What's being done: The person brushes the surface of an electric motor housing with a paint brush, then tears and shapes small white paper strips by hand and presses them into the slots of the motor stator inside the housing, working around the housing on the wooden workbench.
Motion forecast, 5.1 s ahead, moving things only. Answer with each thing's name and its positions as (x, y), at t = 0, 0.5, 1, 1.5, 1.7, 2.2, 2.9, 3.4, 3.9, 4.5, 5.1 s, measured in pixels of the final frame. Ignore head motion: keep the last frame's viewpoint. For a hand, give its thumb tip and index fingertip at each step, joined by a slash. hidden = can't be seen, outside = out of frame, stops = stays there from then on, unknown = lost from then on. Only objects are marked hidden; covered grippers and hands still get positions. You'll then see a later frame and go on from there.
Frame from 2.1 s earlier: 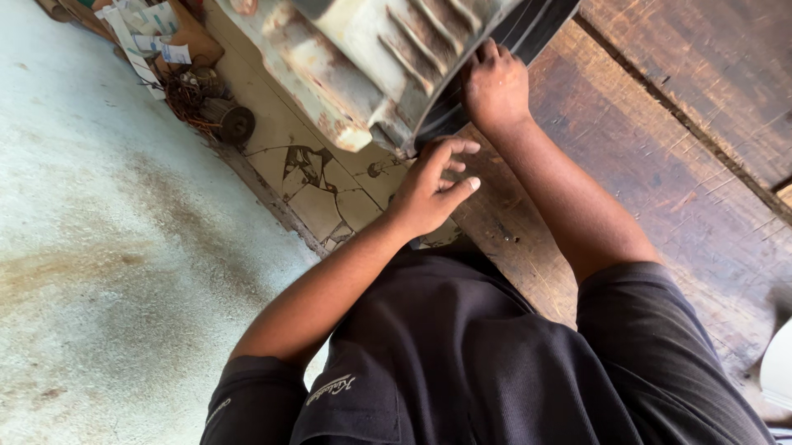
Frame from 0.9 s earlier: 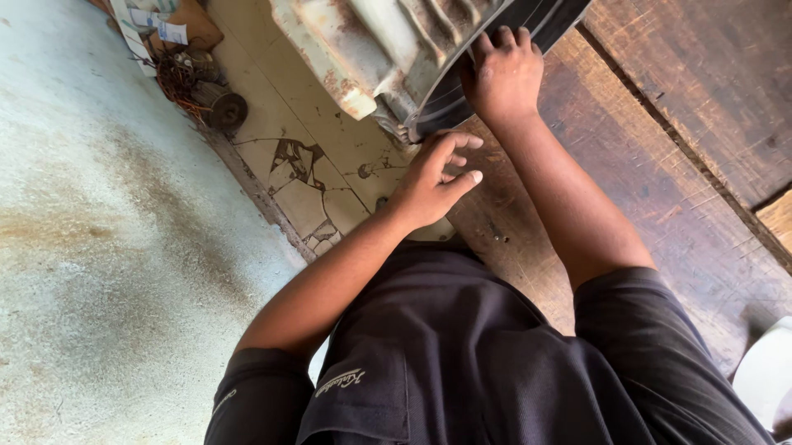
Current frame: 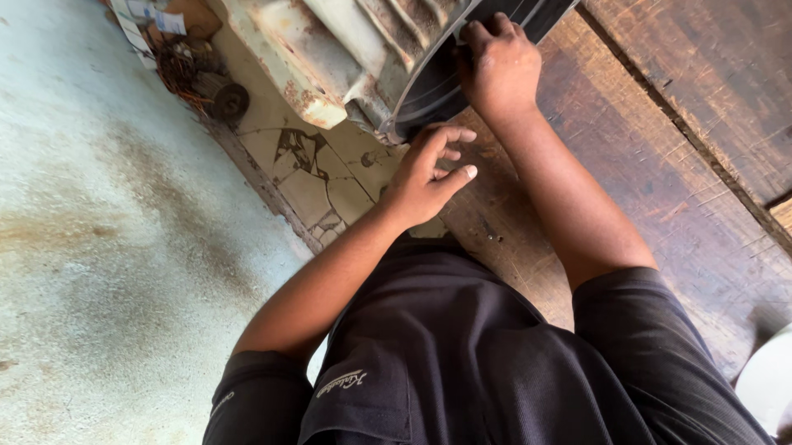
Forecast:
left hand: (473, 173)/(472, 136) (473, 179)/(469, 141) (476, 182)/(470, 142) (486, 183)/(482, 144) (481, 183)/(477, 145) (476, 186)/(471, 148) (408, 216)/(412, 198) (304, 87)/(310, 79) outside outside (448, 57)/(435, 69)
right hand: (458, 51)/(469, 37) (477, 66)/(471, 46) (477, 68)/(472, 52) (477, 58)/(473, 49) (471, 61)/(474, 54) (477, 47)/(485, 48) (471, 54)/(479, 30) (480, 201)/(473, 190) (258, 52)/(260, 25) outside outside

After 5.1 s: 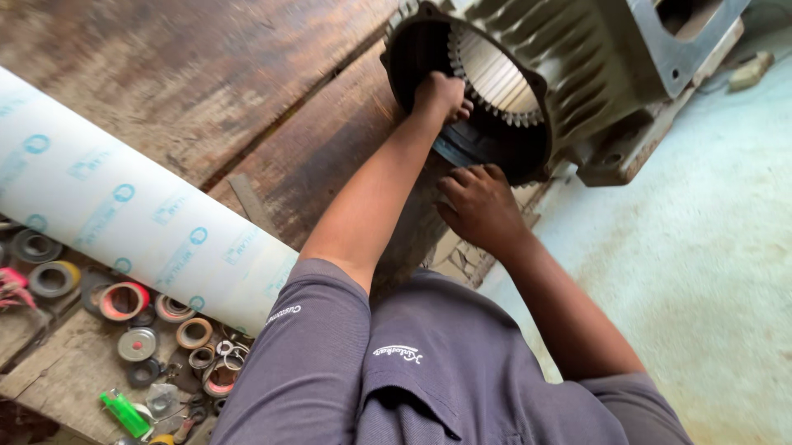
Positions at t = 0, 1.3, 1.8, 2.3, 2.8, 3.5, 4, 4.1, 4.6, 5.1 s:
left hand: (464, 79)/(467, 92) (450, 75)/(453, 82) (450, 98)/(456, 76) (456, 86)/(462, 74) (491, 147)/(480, 148) (425, 59)/(429, 69) (460, 77)/(464, 88) (458, 78)/(467, 91) (457, 79)/(464, 96) (459, 74)/(462, 89)
right hand: (439, 208)/(442, 188) (438, 203)/(441, 187) (441, 206)/(444, 192) (449, 204)/(454, 192) (464, 203)/(472, 184) (583, 239)/(592, 232) (454, 241)/(451, 228) (449, 238)/(447, 224) (453, 218)/(457, 206) (455, 212)/(459, 202)

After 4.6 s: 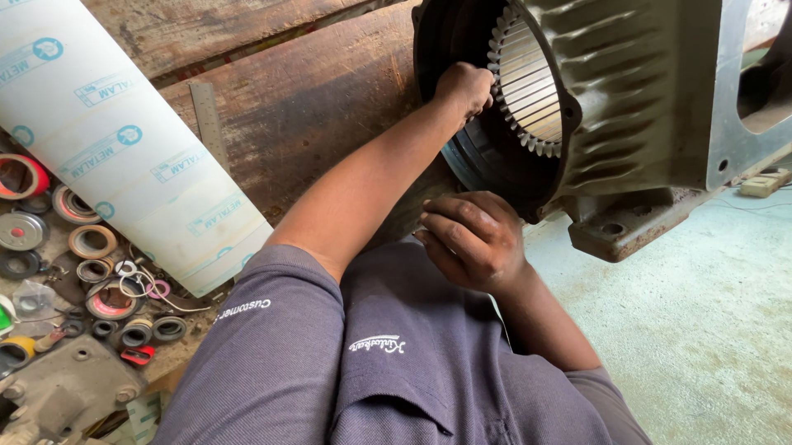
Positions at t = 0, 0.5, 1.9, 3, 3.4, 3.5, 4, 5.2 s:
left hand: (490, 76)/(489, 98) (493, 71)/(490, 89) (451, 179)/(442, 190) (583, 112)/(588, 117) (607, 106)/(609, 109) (616, 112)/(617, 112) (625, 122)/(624, 123) (615, 128)/(613, 126)
right hand: (419, 227)/(428, 217) (424, 221)/(432, 214) (486, 291)/(491, 277) (643, 97)/(640, 92) (535, 64)/(523, 53) (514, 68)/(501, 55) (499, 76)/(487, 59) (584, 53)/(583, 53)

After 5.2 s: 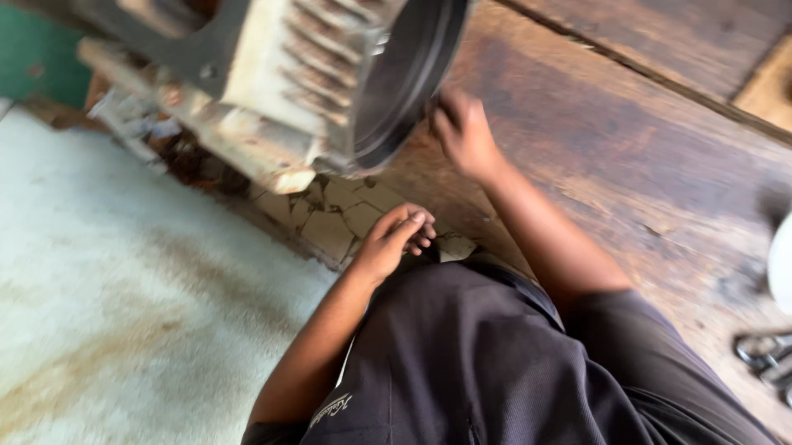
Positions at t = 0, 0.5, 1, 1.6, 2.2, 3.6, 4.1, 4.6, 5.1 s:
white paper strip: hidden outside outside outside (481, 223) (458, 258) (555, 219) (615, 194) (599, 156)
left hand: (418, 216)/(428, 223) (575, 203)/(575, 213) (576, 216)/(573, 226) (551, 203)/(555, 213) (460, 211)/(464, 208) (406, 228)/(406, 223) (475, 185)/(476, 181) (512, 166)/(516, 160) (539, 145)/(540, 138)
right hand: (431, 112)/(430, 110) (786, 226)/outside (757, 239)/outside (779, 241)/outside (475, 249)/(478, 206) (401, 272)/(393, 244) (485, 236)/(482, 210) (536, 208)/(545, 178) (560, 177)/(572, 142)

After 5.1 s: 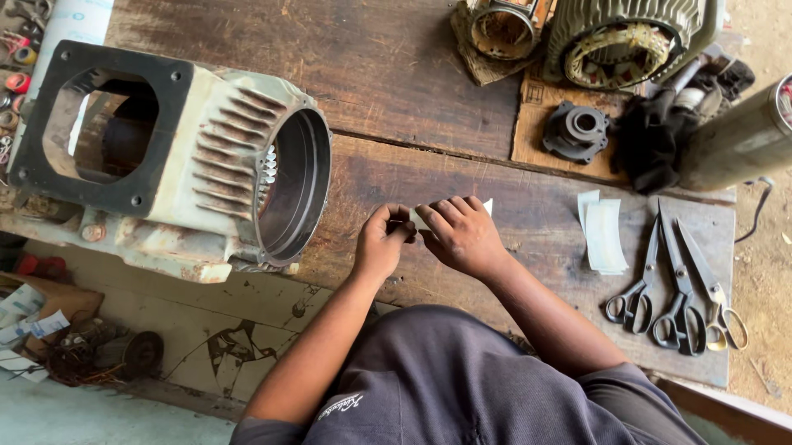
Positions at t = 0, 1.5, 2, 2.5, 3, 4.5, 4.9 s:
white paper strip: (448, 215) (443, 205) (443, 231) (433, 232) (429, 233) (413, 237) (356, 262)
left hand: (410, 222)/(409, 217) (400, 234)/(391, 221) (417, 230)/(416, 223) (405, 226)/(403, 223) (395, 232)/(394, 229) (375, 246)/(375, 236) (341, 260)/(339, 256)
right hand: (427, 235)/(421, 208) (441, 214)/(443, 203) (430, 244)/(427, 219) (415, 250)/(416, 216) (410, 253)/(405, 223) (390, 259)/(379, 231) (344, 291)/(335, 258)

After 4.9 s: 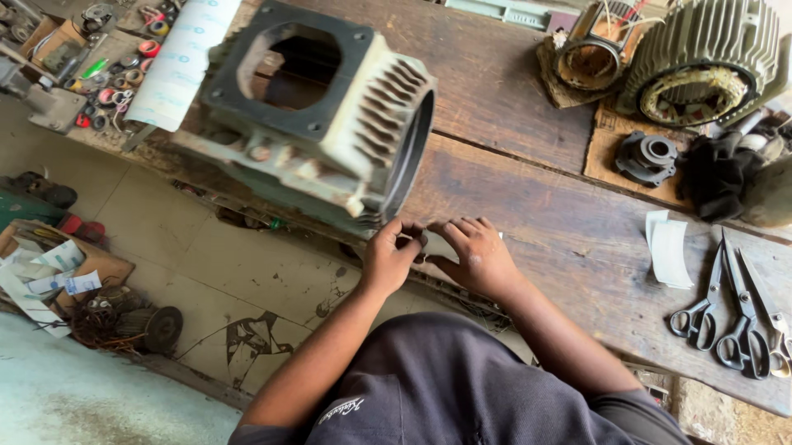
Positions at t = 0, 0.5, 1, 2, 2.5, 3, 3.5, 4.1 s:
white paper strip: (443, 240) (410, 287) (442, 278) (413, 191) (408, 193) (408, 195) hidden hidden
left hand: (423, 239)/(422, 235) (394, 280)/(398, 275) (425, 278)/(428, 265) (418, 235)/(410, 236) stops
right hand: (432, 262)/(432, 229) (405, 302)/(407, 278) (433, 280)/(436, 263) (364, 190)/(361, 173) (360, 194)/(359, 182) (359, 185)/(358, 177) (368, 194)/(367, 185) (377, 199)/(363, 178)

